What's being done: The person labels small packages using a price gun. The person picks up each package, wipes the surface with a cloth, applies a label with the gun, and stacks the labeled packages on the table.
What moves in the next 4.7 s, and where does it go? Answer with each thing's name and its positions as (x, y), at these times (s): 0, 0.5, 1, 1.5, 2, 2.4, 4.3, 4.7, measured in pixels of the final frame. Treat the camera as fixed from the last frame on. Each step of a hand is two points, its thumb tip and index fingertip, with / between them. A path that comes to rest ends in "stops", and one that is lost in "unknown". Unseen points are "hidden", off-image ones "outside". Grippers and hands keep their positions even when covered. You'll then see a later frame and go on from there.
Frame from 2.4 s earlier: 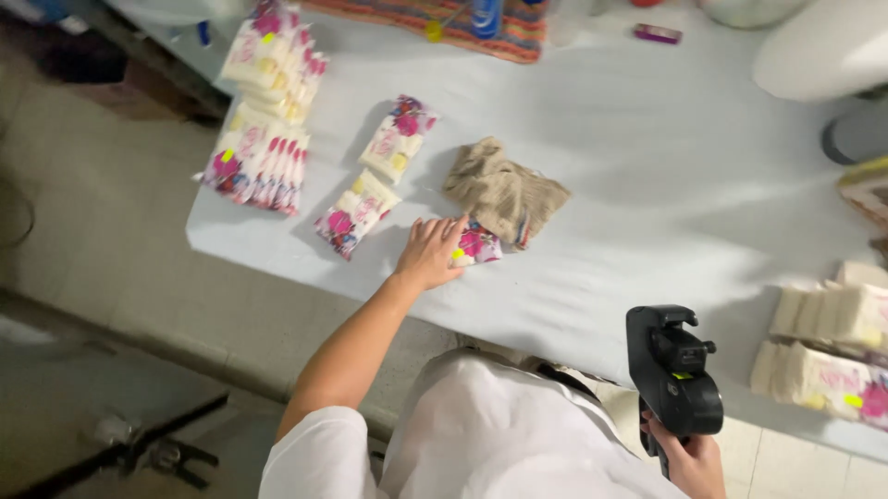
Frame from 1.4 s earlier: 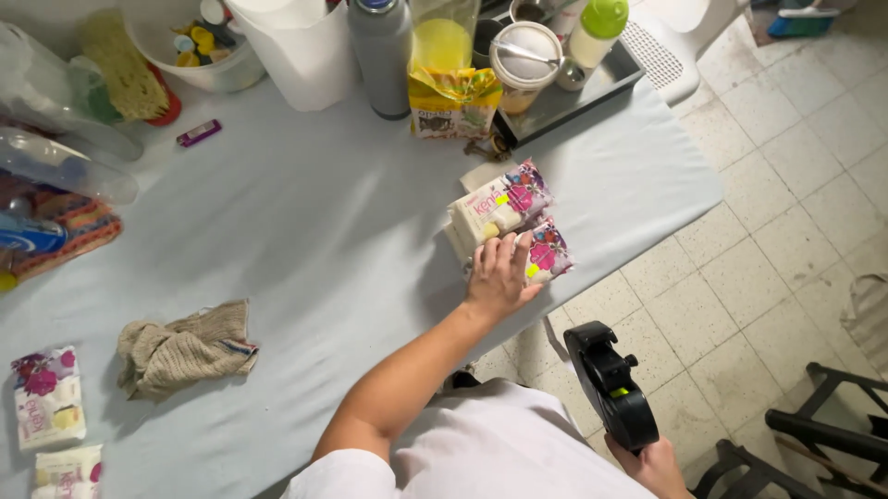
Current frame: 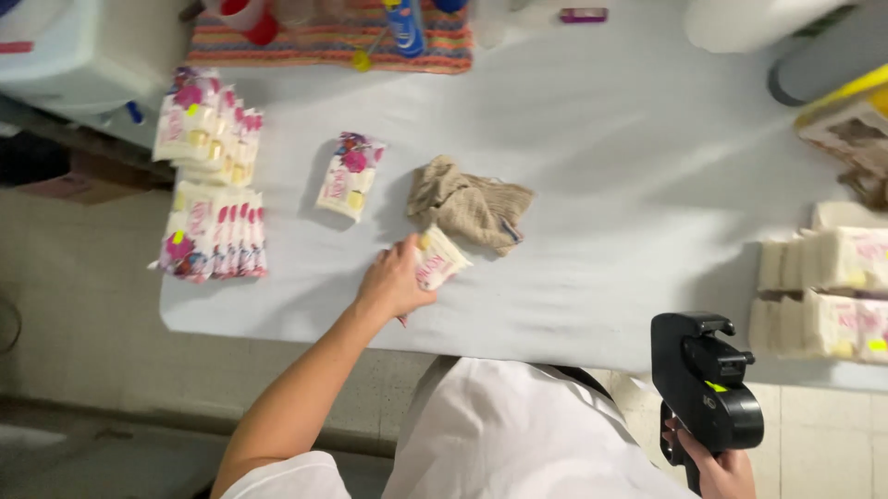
black price gun: (705, 385) (769, 436) (732, 363) (690, 331) (740, 396) (770, 421) hidden (712, 391)
beige knitted cloth: (469, 205) (469, 205) (469, 205) (469, 205) (469, 205) (469, 205) (324, 306) (319, 293)
white and pink Kenia package: (427, 266) (639, 286) (651, 285) (647, 285) (655, 285) (733, 259) hidden outside
left hand: (431, 298)/(418, 240) (620, 294)/(634, 309) (646, 327)/(622, 271) (631, 323)/(618, 274) (641, 322)/(638, 261) (734, 296)/(695, 230) (363, 267)/(337, 250) (381, 181)/(342, 148)
right hand: (683, 430)/(679, 418) (735, 476)/(729, 458) (726, 421)/(731, 443) (697, 385)/(713, 401) (739, 453)/(738, 456) (763, 481)/(768, 478) unknown

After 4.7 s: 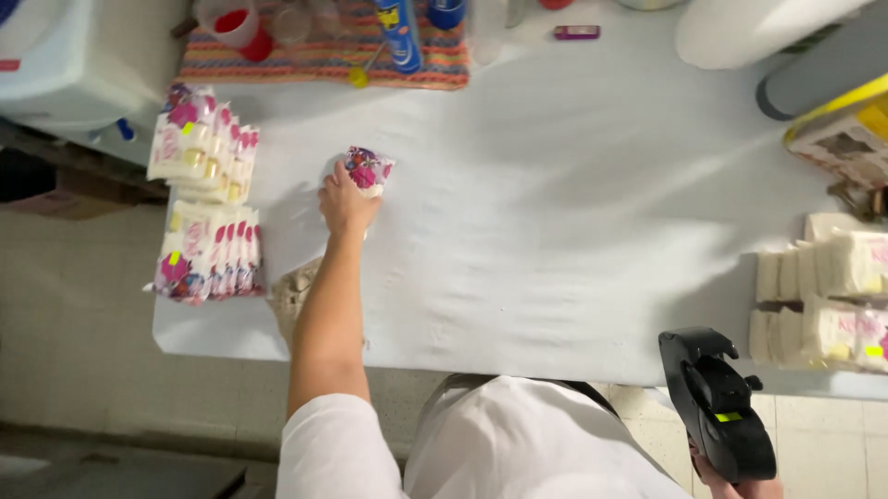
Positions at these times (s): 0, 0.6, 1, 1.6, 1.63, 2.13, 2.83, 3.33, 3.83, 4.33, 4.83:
black price gun: (716, 405) (715, 395) (661, 357) (642, 371) (645, 375) (733, 405) (803, 433) (707, 351) (688, 351) (668, 351) (718, 280)
white and pink Kenia package: (362, 180) (601, 292) (599, 293) (602, 291) (600, 292) (608, 288) outside stops
white and pink Kenia package: (186, 251) (186, 251) (186, 251) (186, 251) (186, 251) (186, 251) (186, 251) (186, 251) (195, 246) (285, 232) (561, 314)
left hand: (378, 195)/(338, 162) (588, 312)/(599, 275) (580, 329)/(571, 277) (575, 327)/(573, 277) (576, 327)/(573, 276) (599, 315)/(610, 259) (853, 359)/outside (510, 283)/(480, 309) (233, 268)/(162, 253) (301, 270)/(263, 202) (554, 329)/(561, 336)
right hand: (697, 454)/(717, 415) (694, 450)/(691, 429) (654, 413)/(664, 435) (649, 430)/(654, 436) (650, 435)/(654, 440) (710, 457)/(706, 465) (784, 490)/outside (727, 414)/(735, 424) unknown

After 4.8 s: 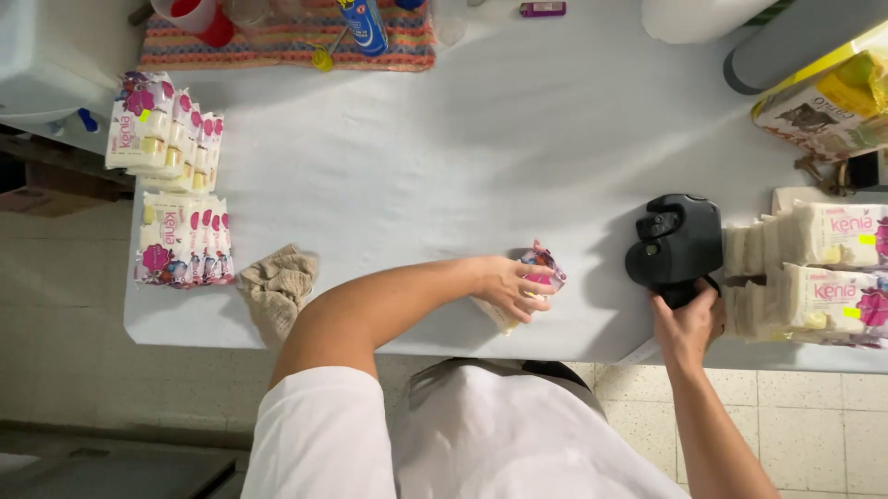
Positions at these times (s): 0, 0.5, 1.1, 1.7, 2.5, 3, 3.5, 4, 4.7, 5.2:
beige knitted cloth: (279, 288) (284, 296) (564, 230) (530, 263) (561, 228) stops
white and pink Kenia package: (520, 287) (509, 287) (509, 287) (511, 306) (513, 292) (716, 310) (867, 229) (849, 234) stops
white and pink Kenia package: (162, 238) (162, 238) (162, 238) (162, 238) (162, 238) (162, 238) (162, 238) (162, 238) (172, 244) (452, 297)
left hand: (518, 304)/(524, 311) (286, 289)/(255, 282) (478, 287)/(485, 271) (487, 307)/(491, 314) (480, 301)/(479, 307) (678, 289)/(672, 293) (812, 210)/(784, 222) (486, 256)/(480, 263) (203, 245)/(126, 214) (475, 298)/(473, 304)
right hand: (653, 296)/(697, 286) (625, 301)/(657, 286) (601, 240)/(603, 218) (511, 288)/(506, 265) (550, 260)/(548, 231) (765, 313)/(763, 292) outside (764, 250)/(762, 245) (542, 281)/(561, 236) (545, 273)/(562, 229)

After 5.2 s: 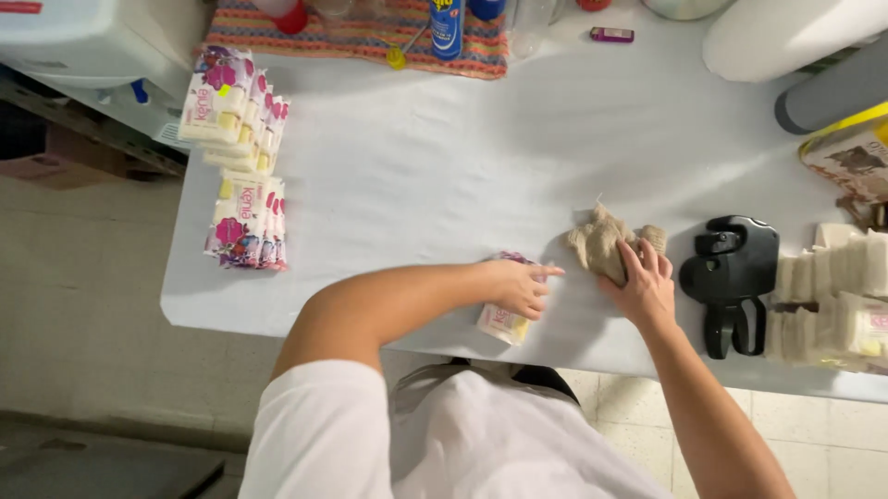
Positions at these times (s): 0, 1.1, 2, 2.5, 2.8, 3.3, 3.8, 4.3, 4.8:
black price gun: (730, 273) (730, 273) (730, 273) (730, 273) (730, 273) (727, 265) (660, 324) (570, 321) (611, 352)
beige knitted cloth: (613, 245) (556, 266) (531, 270) (584, 244) (597, 233) (604, 218) stops
white and pink Kenia package: (511, 298) (516, 295) (528, 292) (535, 290) (516, 288) stops
left hand: (533, 300)/(531, 306) (502, 307)/(500, 318) (498, 300)/(494, 310) (492, 303)/(490, 316) (474, 304)/(471, 317) (484, 316)/(480, 321) stops
right hand: (600, 281)/(620, 240) (532, 292)/(532, 265) (495, 284)/(495, 273) (569, 243)/(573, 236) (579, 234)/(588, 221) (687, 310)/(752, 302) (639, 372)/(640, 351) (571, 367)/(588, 366) (618, 401)/(634, 397)

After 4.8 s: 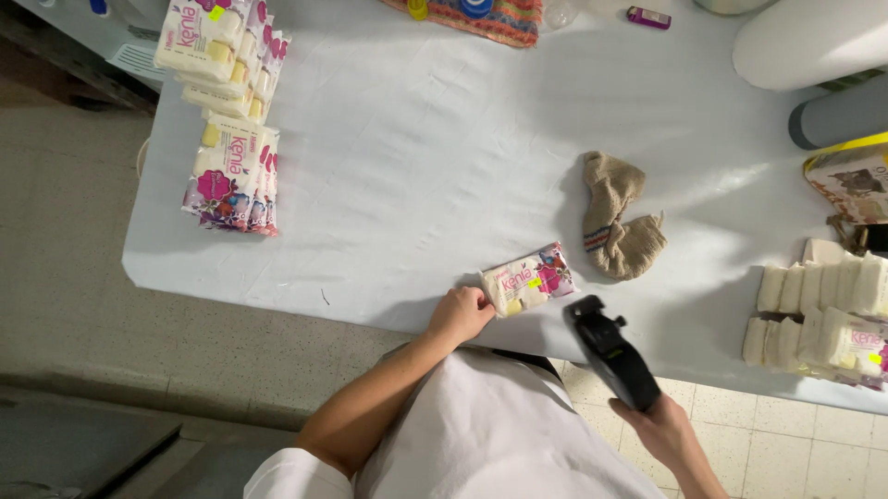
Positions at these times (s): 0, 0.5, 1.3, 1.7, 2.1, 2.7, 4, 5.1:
black price gun: (612, 353) (691, 265) stops
beige knitted cloth: (619, 219) (619, 219) (619, 219) (619, 219) (619, 219) (619, 219) (619, 219) (556, 235)
white and pink Kenia package: (527, 280) (533, 277) (830, 368) outside outside hidden hidden hidden
white and pink Kenia package: (223, 168) (223, 168) (223, 168) (223, 168) (223, 168) (234, 174) (503, 256) (519, 229)
left hand: (488, 308)/(481, 318) (496, 297)/(491, 305) (790, 357)/(774, 362) (844, 338)/(824, 335) (615, 304)/(610, 303) (231, 207)/(260, 224) (460, 253)/(447, 250) (478, 290)/(483, 298)
right hand: (616, 402)/(629, 398) (666, 298)/(690, 316) (862, 395)/(842, 386) outside (771, 340)/(775, 326) (630, 302)/(632, 296) (616, 305)/(621, 292) (479, 280)/(491, 268)

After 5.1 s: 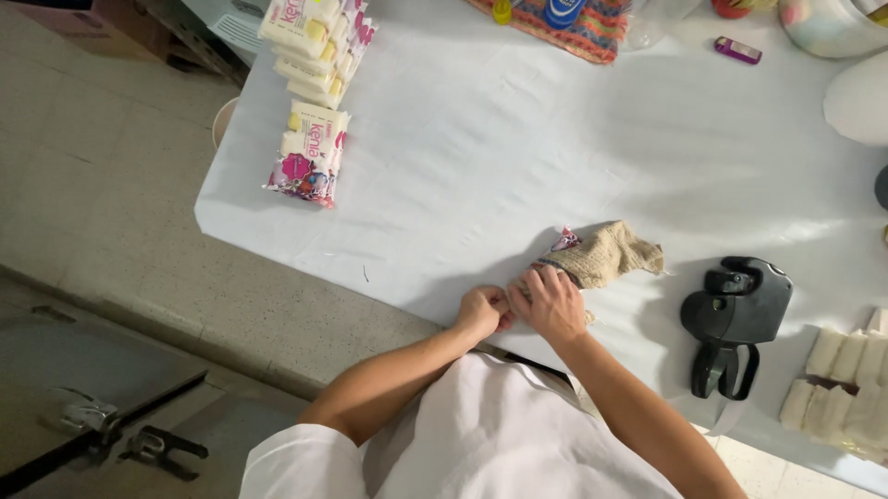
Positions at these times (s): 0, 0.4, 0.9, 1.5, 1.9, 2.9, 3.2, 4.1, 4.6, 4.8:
black price gun: (735, 313) (735, 313) (735, 313) (732, 308) (721, 349) (631, 345) (658, 334) (634, 343) (659, 360) (666, 363)
beige knitted cloth: (599, 256) (637, 255) (625, 232) (646, 226) stops
white and pink Kenia package: (562, 244) (555, 274) (553, 269) (547, 252) (542, 257) (536, 262) (537, 263) (533, 257) stops
left hand: (509, 296)/(512, 305) (508, 299)/(510, 309) (504, 286)/(502, 293) (501, 277)/(498, 289) (503, 296)/(505, 307) (503, 298)/(502, 310) (501, 297)/(502, 307) (535, 300)/(545, 302) (566, 303)/(593, 305) (562, 286)/(581, 291)
right hand: (512, 287)/(527, 277) (600, 223)/(618, 228) (572, 219)/(587, 219) (681, 355)/(745, 354) (668, 397)/(665, 373) (634, 399)/(651, 391) (642, 378)/(644, 370) (630, 404)/(610, 403) (632, 409)/(620, 388) (636, 410)/(626, 390)

